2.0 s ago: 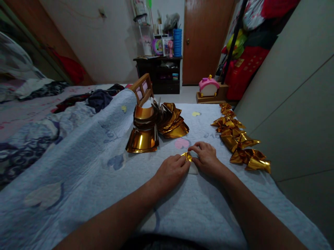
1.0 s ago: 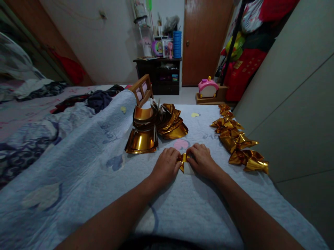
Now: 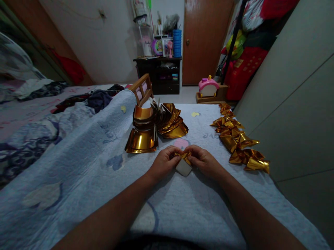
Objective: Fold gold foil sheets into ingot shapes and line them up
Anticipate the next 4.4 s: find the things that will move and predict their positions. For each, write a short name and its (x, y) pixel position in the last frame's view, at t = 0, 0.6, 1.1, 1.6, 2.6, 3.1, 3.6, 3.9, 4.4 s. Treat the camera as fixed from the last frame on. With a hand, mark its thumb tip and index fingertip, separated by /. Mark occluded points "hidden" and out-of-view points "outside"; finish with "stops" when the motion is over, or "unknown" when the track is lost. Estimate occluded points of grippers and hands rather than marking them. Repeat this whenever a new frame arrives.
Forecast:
folded gold foil piece: (184, 163) (184, 159) (183, 155) (183, 154) (184, 154) (184, 155) stops
left hand: (181, 158)/(183, 155) (179, 159)/(184, 156) (183, 171)/(185, 163) (182, 168)/(186, 163) (181, 161)/(184, 161) (182, 163)/(184, 161) (183, 165)/(184, 162) (184, 164)/(184, 165) (183, 162)/(182, 163)
right hand: (189, 158)/(183, 153) (189, 156)/(185, 155) (186, 158)/(183, 161) (191, 169)/(184, 165) (184, 160)/(185, 161) (184, 162)/(186, 158) (191, 159)/(187, 159) (190, 163)/(189, 165) (188, 163)/(189, 164)

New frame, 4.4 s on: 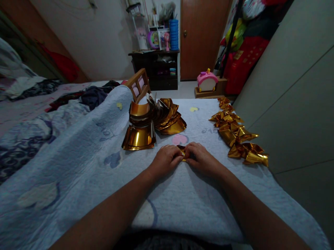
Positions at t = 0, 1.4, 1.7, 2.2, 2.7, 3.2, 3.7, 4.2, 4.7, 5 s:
right hand: (186, 159)/(187, 159) (184, 158)/(184, 155) (182, 158)/(184, 155) (182, 158)/(184, 155) (182, 157)/(183, 154) (183, 156)/(182, 153) (192, 162)/(188, 157) (190, 159)/(187, 159) (188, 155)/(186, 157) (190, 154)/(188, 157)

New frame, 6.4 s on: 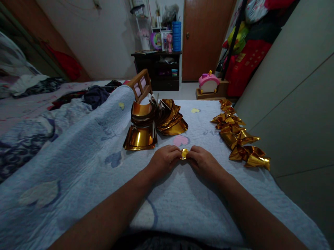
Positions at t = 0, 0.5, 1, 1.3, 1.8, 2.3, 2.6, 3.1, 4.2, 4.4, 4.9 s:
left hand: (181, 157)/(182, 159) (180, 156)/(181, 157) (179, 154)/(176, 157) (179, 154)/(176, 155) (181, 156)/(178, 157) (185, 156)/(184, 159) (185, 155)/(181, 163) (186, 159)/(186, 163) (187, 158)/(184, 161) (186, 159)/(181, 163) (185, 159)/(180, 164)
right hand: (189, 159)/(184, 160) (189, 156)/(188, 160) (189, 154)/(188, 153) (190, 154)/(188, 150) (189, 155)/(187, 153) (187, 154)/(186, 157) (184, 157)/(186, 160) (185, 157)/(190, 162) (187, 159)/(188, 161) (188, 159)/(189, 160) (190, 158)/(193, 159)

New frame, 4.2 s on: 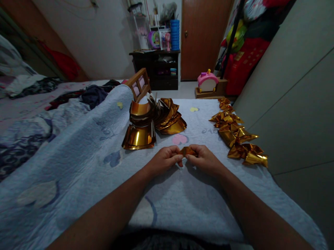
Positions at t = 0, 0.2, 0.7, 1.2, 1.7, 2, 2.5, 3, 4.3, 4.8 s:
left hand: (185, 157)/(183, 159) (185, 158)/(180, 161) (184, 157)/(179, 162) (181, 155)/(177, 160) (183, 155)/(178, 160) (182, 150)/(182, 151) (181, 147)/(182, 149) (183, 155)/(184, 147) (179, 155)/(183, 151) (178, 155)/(183, 155)
right hand: (186, 157)/(187, 159) (187, 157)/(188, 158) (189, 157)/(192, 158) (195, 153)/(197, 154) (187, 151)/(188, 151) (188, 150)/(188, 152) (188, 150)/(187, 147) (187, 151)/(191, 149) (186, 155)/(186, 152) (190, 155)/(188, 156)

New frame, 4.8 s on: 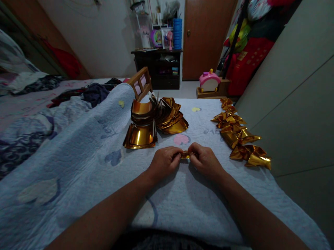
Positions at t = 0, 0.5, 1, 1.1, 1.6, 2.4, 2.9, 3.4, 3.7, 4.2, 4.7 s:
folded gold foil piece: (185, 155) (186, 156) (189, 161) (188, 158) (187, 153) stops
left hand: (180, 155)/(184, 155) (181, 159)/(188, 150) (184, 164)/(187, 158) (184, 161)/(185, 155) (181, 157)/(183, 151) (181, 156)/(183, 153) (180, 155)/(183, 151) (181, 157)/(183, 154) (182, 158)/(183, 155) (181, 156)/(184, 154) (182, 154)/(185, 153)

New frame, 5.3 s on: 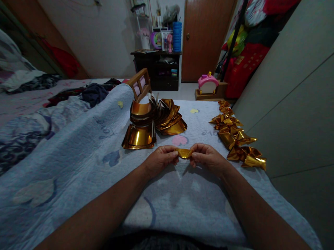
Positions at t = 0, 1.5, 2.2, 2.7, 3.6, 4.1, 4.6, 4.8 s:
folded gold foil piece: (184, 153) (183, 154) (184, 153) (186, 150) (207, 129) (236, 121) hidden hidden
left hand: (180, 154)/(182, 155) (180, 152)/(182, 153) (181, 152)/(182, 150) (179, 154)/(183, 154) (176, 154)/(183, 142) (175, 153)/(181, 145) (158, 136)/(155, 126) (157, 134)/(153, 129)
right hand: (191, 156)/(191, 155) (188, 156)/(190, 157) (188, 155)/(190, 155) (192, 148)/(191, 145) (210, 137)/(215, 135) (229, 132)/(235, 127) (220, 133)/(229, 127) (212, 136)/(218, 129)

